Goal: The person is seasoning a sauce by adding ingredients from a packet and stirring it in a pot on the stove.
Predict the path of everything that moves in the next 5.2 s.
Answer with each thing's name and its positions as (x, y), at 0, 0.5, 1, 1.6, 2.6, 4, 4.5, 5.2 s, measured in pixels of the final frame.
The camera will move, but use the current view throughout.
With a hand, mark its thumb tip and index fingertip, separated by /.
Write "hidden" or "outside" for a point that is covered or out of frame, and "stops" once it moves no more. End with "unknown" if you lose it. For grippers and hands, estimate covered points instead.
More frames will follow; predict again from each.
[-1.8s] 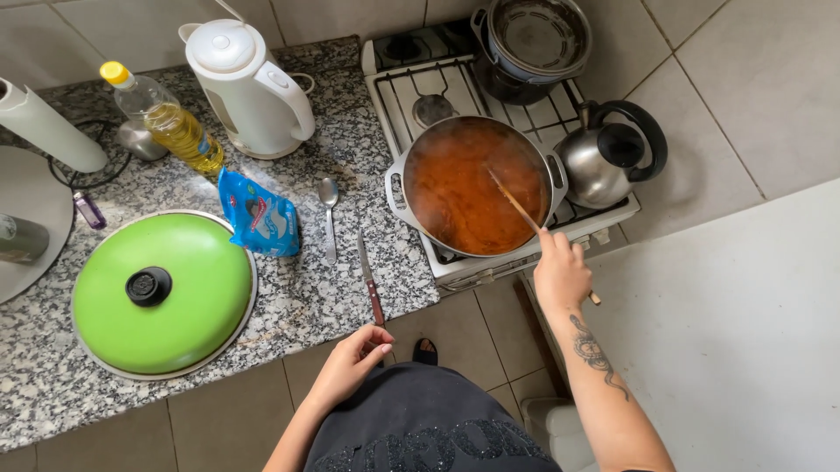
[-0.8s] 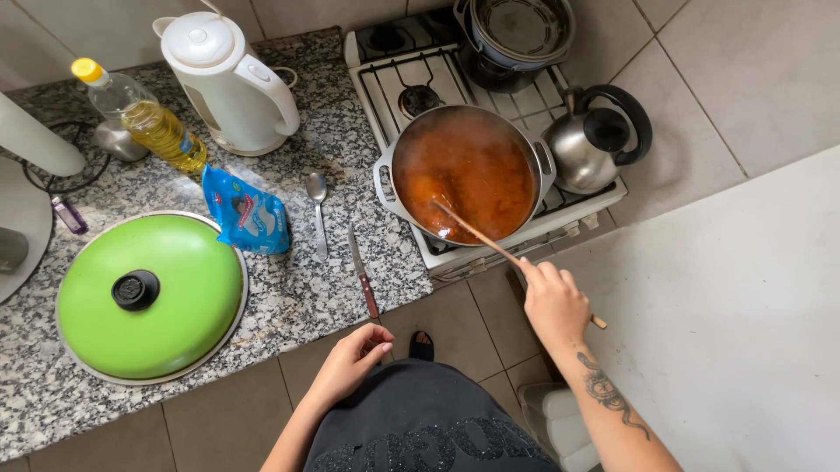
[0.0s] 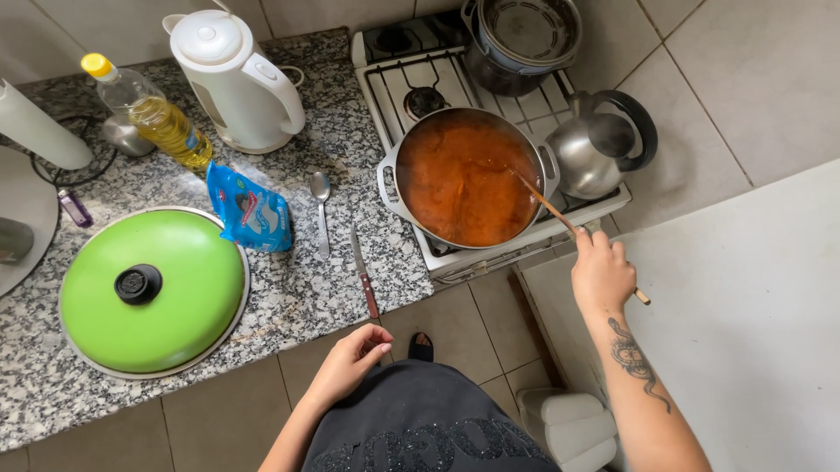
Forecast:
wooden spoon: (564, 220) (564, 254) (501, 248) (502, 182) (500, 243) (543, 213) (498, 232) (532, 224)
left hand: (388, 346)/(390, 346) (388, 347)/(391, 347) (379, 348)/(383, 347) (368, 352)/(372, 351) (380, 350)/(383, 348) stops
right hand: (594, 253)/(582, 234) (591, 269)/(585, 280) (520, 259)/(514, 250) (518, 198)/(513, 185) (521, 264)/(513, 246) (561, 237)/(560, 223) (522, 256)/(513, 237) (549, 241)/(547, 231)

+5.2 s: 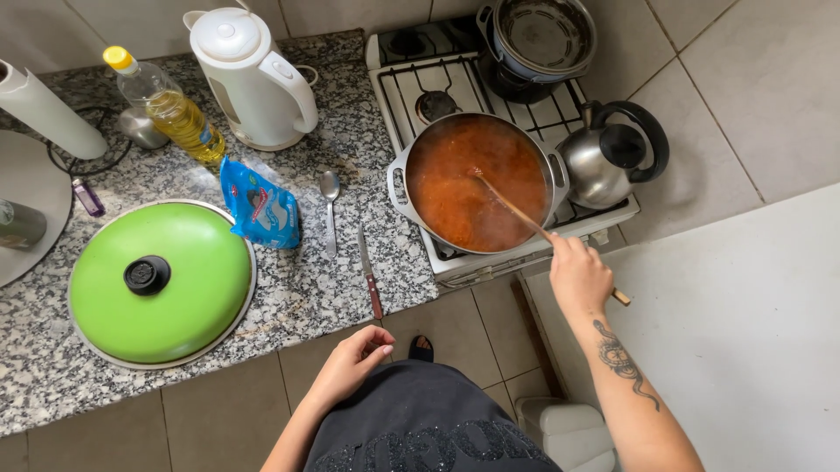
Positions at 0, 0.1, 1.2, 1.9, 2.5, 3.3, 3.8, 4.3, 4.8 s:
wooden spoon: (539, 231) (547, 228) (542, 270) (479, 199) (549, 217) (498, 268) (560, 254) (552, 205) (494, 209)
left hand: (389, 348)/(392, 346) (389, 348)/(392, 346) (387, 347)/(391, 346) (373, 348)/(377, 347) (378, 348)/(382, 347) (390, 347)/(392, 346) (394, 344)/(397, 343) (372, 346)/(375, 344) (284, 247)/(230, 243)
right hand: (555, 248)/(554, 239) (565, 246)/(563, 237) (566, 280)/(555, 279) (507, 221)/(494, 203) (571, 246)/(563, 226) (524, 299)/(513, 275) (588, 283)/(576, 267) (575, 232)/(567, 217) (516, 246)/(507, 222)

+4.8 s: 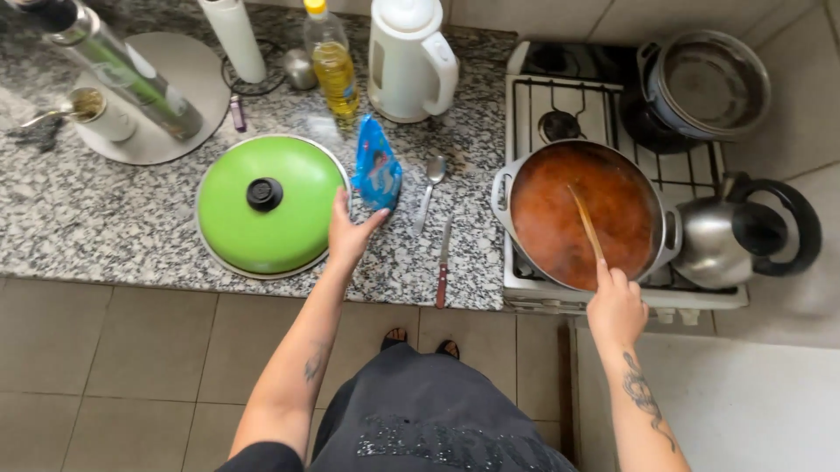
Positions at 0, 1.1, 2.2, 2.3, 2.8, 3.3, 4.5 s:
wooden spoon: (595, 244) (591, 262) stops
blue rice packet: (377, 168) (679, 262) (669, 195) (680, 186) (738, 244) (740, 201) (693, 215)
left hand: (388, 210)/(341, 190) (505, 324)/(514, 300) (449, 323)/(457, 320) (449, 321)/(458, 317) (462, 322)/(470, 318) (452, 325)/(461, 322) (449, 333)/(457, 328)
right hand: (603, 289)/(602, 262) (727, 319)/(710, 294) (713, 200)/(731, 206) (723, 191)/(739, 198) (781, 248)/(804, 264) (782, 198)/(807, 221) (746, 218)/(771, 236)

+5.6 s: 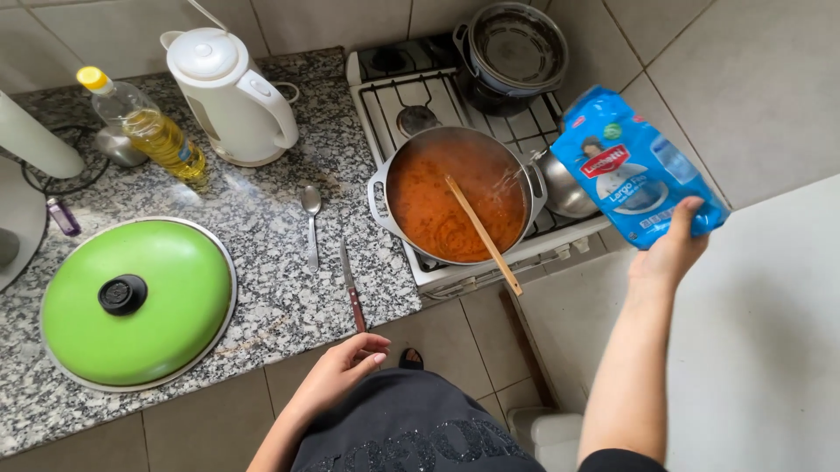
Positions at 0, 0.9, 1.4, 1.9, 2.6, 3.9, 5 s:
wooden spoon: (483, 235) (483, 235) (481, 228) (516, 224) (483, 263) (537, 241) (451, 254)
blue rice packet: (633, 170) (422, 223) (262, 228) (239, 266) stops
left hand: (381, 355)/(390, 346) (404, 268)/(385, 236) (269, 264)/(271, 263) (258, 291)/(232, 295) (277, 326)/(266, 324) (347, 348)/(347, 346) (255, 321)/(220, 318)
right hand: (694, 195)/(690, 181) (470, 231)/(416, 223) (491, 264)/(506, 244) (545, 263)/(543, 247) (527, 295)/(527, 285) (566, 273)/(556, 259) (486, 291)/(479, 279)

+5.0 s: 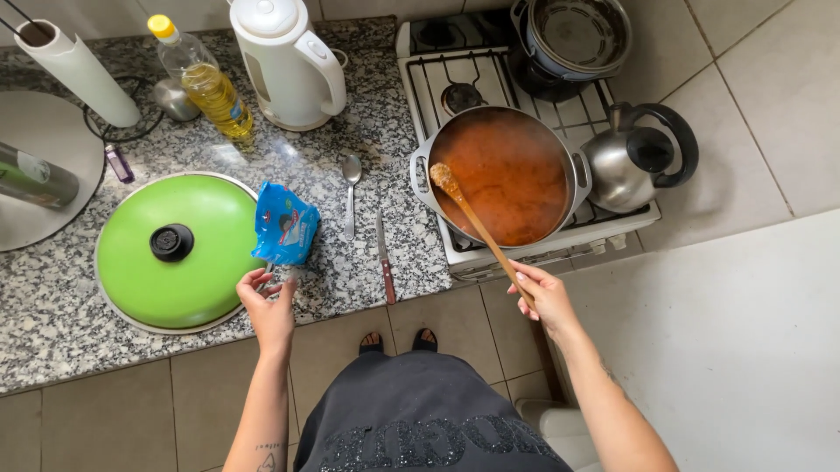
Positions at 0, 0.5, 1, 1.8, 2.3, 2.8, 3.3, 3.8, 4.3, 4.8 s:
wooden spoon: (486, 236) (582, 206) (537, 193) (511, 240) (505, 239) (538, 203) (579, 215) (542, 244) (523, 253) (594, 240)
left hand: (292, 280)/(260, 273) (293, 275)/(260, 270) (289, 280)/(256, 274) (290, 278)/(258, 272) (288, 275)/(256, 269) (281, 282)/(249, 277) (284, 281)/(252, 276) (306, 288)/(287, 291) (343, 297)/(329, 295) (354, 302)/(343, 297)
right hand: (520, 275)/(513, 262) (605, 251)/(600, 236) (556, 225)/(551, 210) (551, 265)/(542, 252) (538, 268)/(532, 254) (563, 233)/(558, 221) (604, 257)/(600, 239) (569, 285)/(561, 262) (562, 284)/(549, 272) (621, 241)/(624, 258)

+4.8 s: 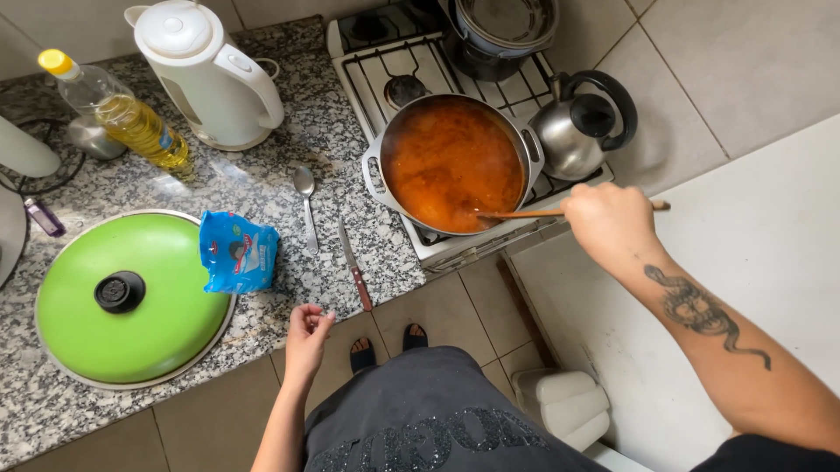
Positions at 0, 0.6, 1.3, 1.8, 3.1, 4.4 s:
wooden spoon: (554, 212) (547, 146) (473, 137) (478, 188) (478, 141) (487, 235)
left hand: (330, 315)/(318, 312) (317, 331)/(311, 329) (306, 345)/(301, 345) (325, 329)/(321, 327) (319, 330)/(316, 330) (333, 325)/(331, 325)
right hand: (578, 209)/(585, 225) (575, 155)/(572, 158) (508, 147)/(493, 145) (520, 195)/(498, 191) (506, 157)/(493, 144) (518, 254)/(508, 237)

